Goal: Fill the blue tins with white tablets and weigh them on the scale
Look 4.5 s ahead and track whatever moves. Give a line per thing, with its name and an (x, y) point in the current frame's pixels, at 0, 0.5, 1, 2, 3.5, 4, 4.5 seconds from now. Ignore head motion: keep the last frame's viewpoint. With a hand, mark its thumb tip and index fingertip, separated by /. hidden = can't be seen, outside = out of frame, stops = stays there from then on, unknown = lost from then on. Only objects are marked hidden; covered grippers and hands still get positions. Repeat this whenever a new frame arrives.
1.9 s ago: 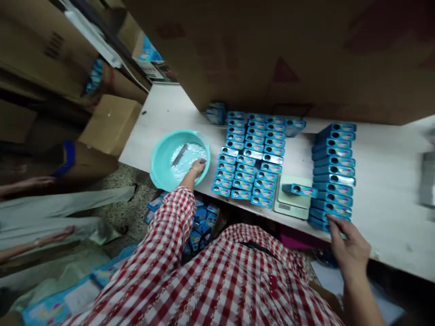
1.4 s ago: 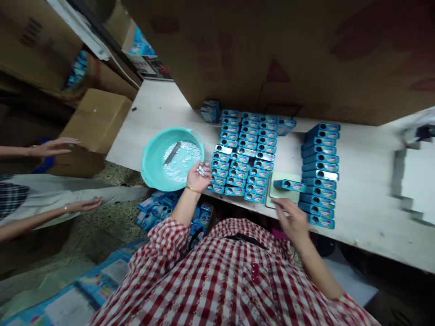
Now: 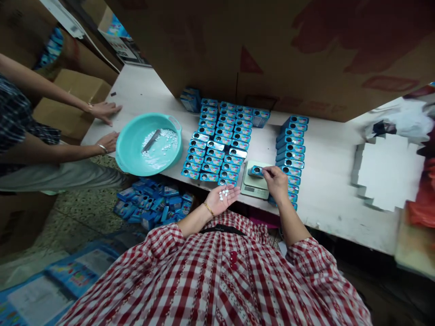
blue tin: (260, 171) (260, 171) (260, 171) hidden hidden hidden (250, 171)
handful of white tablets: (224, 194) (220, 194) (230, 198) (175, 193) (151, 199) (149, 193) (155, 193)
left hand: (227, 186)/(233, 186) (223, 188)/(229, 188) (233, 189)/(237, 192) (176, 183)/(176, 188) (149, 189)/(153, 188) (148, 184)/(150, 190) (157, 181)/(158, 186)
right hand: (264, 171)/(261, 170) (296, 189)/(298, 187) (246, 195)/(244, 188) (207, 173)/(205, 165) (135, 105)/(133, 103) unknown

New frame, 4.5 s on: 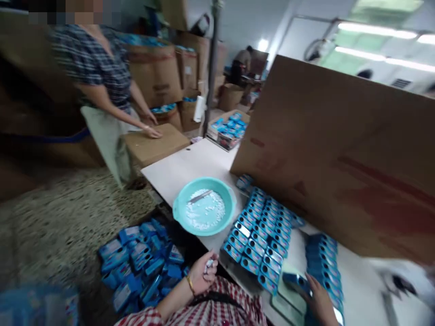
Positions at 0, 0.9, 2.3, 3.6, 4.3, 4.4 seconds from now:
blue tin: (299, 282) (304, 229) stops
blue tin: hidden hidden (320, 305) (309, 295) stops
handful of white tablets: (209, 265) (247, 286) (274, 303) (273, 310) (268, 309) (267, 307)
left hand: (214, 250)/(217, 258) (247, 271)/(253, 277) (276, 293)/(283, 298) (278, 297)/(283, 304) (273, 294)/(281, 303) (272, 294)/(279, 302)
right hand: (305, 292)/(302, 279) (308, 235)/(305, 226) (322, 319)/(312, 307) (289, 319)/(283, 311) (330, 310)/(322, 302) (340, 320)/(332, 313)

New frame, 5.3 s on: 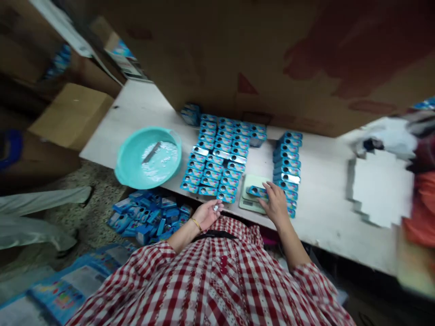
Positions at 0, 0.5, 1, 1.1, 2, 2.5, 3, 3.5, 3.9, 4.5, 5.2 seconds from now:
blue tin: (258, 192) (262, 194) (263, 192) (263, 193) (263, 153) (262, 144) stops
blue tin: (289, 212) (289, 212) (289, 212) (289, 212) (289, 212) (289, 212) (285, 216) (258, 195) stops
left hand: (219, 202)/(222, 201) (248, 196)/(256, 193) (228, 188)/(229, 186) (219, 192)/(220, 189) (200, 192)/(201, 188) (212, 192)/(213, 189) (215, 198)/(216, 195) (215, 203)/(216, 198) (182, 173)/(181, 170) (182, 154)/(172, 144) unknown
right hand: (261, 198)/(264, 185) (269, 203)/(267, 195) (275, 201)/(277, 191) (272, 198)/(276, 186) (264, 156)/(265, 150) (282, 211)/(283, 205) (284, 219)/(285, 211) (259, 197)/(259, 188) (288, 213)/(290, 207) (269, 232)/(273, 224) (256, 234)/(254, 228)

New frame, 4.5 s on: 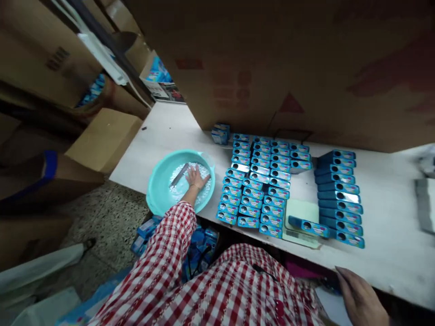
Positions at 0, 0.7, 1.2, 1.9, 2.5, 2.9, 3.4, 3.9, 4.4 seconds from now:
handful of white tablets: (197, 177) (204, 189) (211, 205) (285, 237) (275, 237) (271, 260) (268, 263) (278, 255) (274, 255)
right hand: (338, 283)/(336, 269) (318, 283)/(312, 274) (308, 262)/(300, 252) (295, 238)/(286, 232) (321, 231)/(312, 226) (285, 266)/(277, 256) (277, 268)/(271, 263) (317, 232)/(311, 227) (323, 233)/(318, 229)

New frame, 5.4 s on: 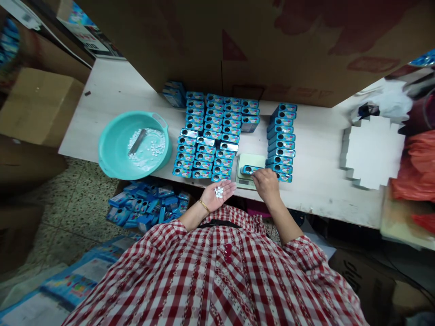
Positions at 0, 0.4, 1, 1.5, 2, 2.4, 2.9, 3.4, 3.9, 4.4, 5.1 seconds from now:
blue tin: (251, 170) (251, 170) (251, 170) (251, 170) (251, 170) (251, 170) (251, 170) (251, 170) (251, 170) (253, 170) (251, 129)
handful of white tablets: (219, 191) (221, 191) (221, 196) (223, 190) (219, 190) (219, 191) (221, 192) (222, 191) (221, 190) (215, 191) (201, 189)
left hand: (223, 183)/(230, 180) (222, 180)/(233, 179) (226, 186)/(233, 185) (227, 181)/(234, 182) (223, 181)/(230, 182) (223, 182)/(230, 182) (226, 183)/(233, 183) (226, 182)/(234, 182) (225, 181)/(231, 181) (219, 183)/(222, 183) (204, 181)/(206, 179)
right hand: (253, 175)/(251, 174) (227, 194)/(221, 187) (225, 199)/(219, 194) (250, 175)/(245, 171) (255, 169)/(252, 167) (260, 170)/(256, 167) (263, 177)/(260, 173) (253, 170)/(247, 167) (268, 169)/(264, 165) (258, 177)/(259, 162) (261, 137)/(259, 129)

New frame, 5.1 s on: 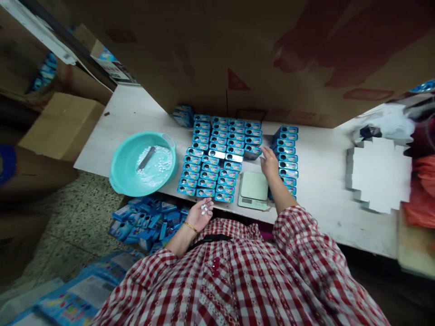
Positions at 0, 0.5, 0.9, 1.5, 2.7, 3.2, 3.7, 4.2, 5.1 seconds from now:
blue tin: (290, 190) (283, 199) (261, 196) (260, 190) stops
handful of white tablets: (204, 209) (218, 210) (222, 213) (218, 215) hidden hidden hidden hidden hidden
left hand: (207, 200)/(209, 199) (222, 201)/(226, 202) (224, 204)/(228, 205) (220, 202)/(231, 203) (249, 196)/(252, 190) (258, 192)/(262, 181) (226, 184)/(223, 174) (226, 199)/(223, 193) (205, 188)/(203, 184)
right hand: (263, 157)/(261, 150) (283, 204)/(280, 200) (267, 201)/(262, 197) (221, 221)/(216, 215) (266, 193)/(262, 188) (263, 192)/(257, 189) (269, 199)/(265, 193) (284, 221)/(290, 215) (259, 193)/(258, 192)

